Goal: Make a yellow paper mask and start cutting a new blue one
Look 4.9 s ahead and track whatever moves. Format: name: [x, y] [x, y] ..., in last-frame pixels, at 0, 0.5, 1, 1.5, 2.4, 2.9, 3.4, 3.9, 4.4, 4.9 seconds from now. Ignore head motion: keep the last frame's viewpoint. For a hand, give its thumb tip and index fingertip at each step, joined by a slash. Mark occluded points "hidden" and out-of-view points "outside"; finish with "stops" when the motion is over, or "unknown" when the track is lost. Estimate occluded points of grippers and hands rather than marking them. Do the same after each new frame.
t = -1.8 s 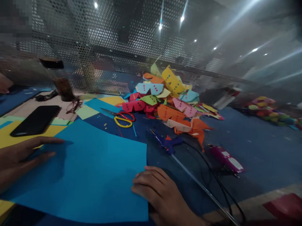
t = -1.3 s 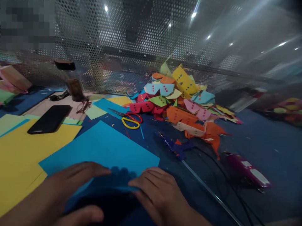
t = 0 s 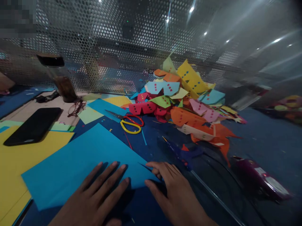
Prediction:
large blue paper sheet: [87, 160] [89, 159] [88, 158] [88, 158] [86, 157] [90, 154] [87, 155] stops
left hand: [126, 220]/[131, 179] [118, 214]/[128, 187] [120, 212]/[128, 181] [122, 220]/[129, 177] [119, 215]/[127, 175] [115, 214]/[125, 177] [117, 210]/[127, 174] [117, 210]/[127, 173] stops
right hand: [149, 179]/[145, 168] [149, 178]/[145, 172] [150, 177]/[147, 170] [151, 176]/[149, 168] [163, 175]/[157, 170] [170, 174]/[159, 171] stops

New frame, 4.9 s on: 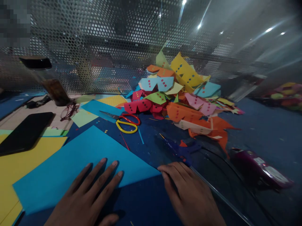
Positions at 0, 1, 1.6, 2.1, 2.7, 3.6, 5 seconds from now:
large blue paper sheet: [82, 161] [82, 161] [82, 161] [82, 161] [79, 162] [78, 164] [75, 166]
left hand: [118, 213]/[124, 175] [117, 218]/[124, 177] [116, 222]/[124, 177] [119, 223]/[124, 176] [119, 223]/[126, 180] [118, 223]/[122, 184] [115, 181]/[118, 178]
right hand: [167, 171]/[159, 169] [168, 172]/[159, 169] [167, 172]/[158, 169] [167, 171]/[158, 170] [140, 194]/[134, 174] [126, 205]/[122, 188] [138, 181]/[131, 177]

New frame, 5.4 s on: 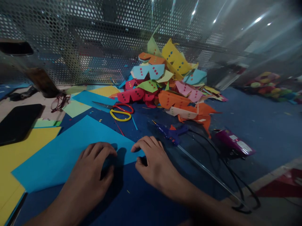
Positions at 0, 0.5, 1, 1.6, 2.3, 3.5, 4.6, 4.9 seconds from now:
large blue paper sheet: [75, 151] [74, 147] [81, 141] [83, 142] [84, 149] [87, 150] [87, 151] [86, 154]
left hand: [109, 163]/[116, 157] [104, 164]/[110, 156] [94, 166]/[100, 157] [84, 170]/[91, 163] [63, 175]/[77, 164] [47, 181]/[64, 169] unknown
right hand: [144, 159]/[134, 153] [150, 156]/[139, 150] [155, 155]/[144, 149] [157, 154]/[144, 149] [156, 153]/[144, 148] [158, 153]/[143, 148] [161, 153]/[144, 147] [150, 153]/[138, 150]

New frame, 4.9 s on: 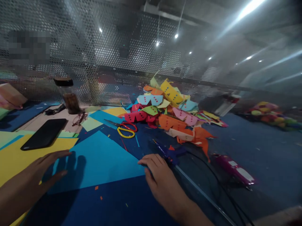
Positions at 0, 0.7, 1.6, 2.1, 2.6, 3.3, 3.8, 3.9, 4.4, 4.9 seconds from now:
large blue paper sheet: [94, 163] [89, 168] [90, 183] [91, 203] [108, 203] [109, 181] [105, 182] [105, 180] stops
yellow paper mask with blue dots: [172, 93] [172, 93] [172, 93] [172, 93] [172, 93] [172, 93] [172, 93] [172, 93] [172, 93] [135, 132]
left hand: [64, 170]/[68, 153] [73, 153]/[72, 141] [73, 173]/[84, 154] unknown
right hand: [148, 169]/[138, 165] [137, 179]/[133, 169] [124, 188]/[118, 168] [135, 179]/[134, 176] [140, 168]/[133, 165] [131, 160]/[127, 153] [132, 163]/[127, 159] [132, 164]/[127, 161] [133, 163]/[128, 161] [143, 138]/[141, 131]

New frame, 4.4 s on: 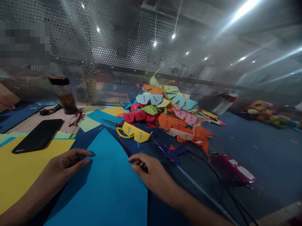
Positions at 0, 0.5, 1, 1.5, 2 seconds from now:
large blue paper sheet: [105, 183] [103, 183] [103, 182] [104, 178] [106, 172]
yellow paper mask with blue dots: [136, 132] [134, 133] [133, 132] [183, 79] [170, 81]
right hand: [133, 165]/[128, 162] [143, 139]/[141, 131] [144, 134]/[142, 132] [200, 83]/[196, 83] [182, 79]/[179, 80]

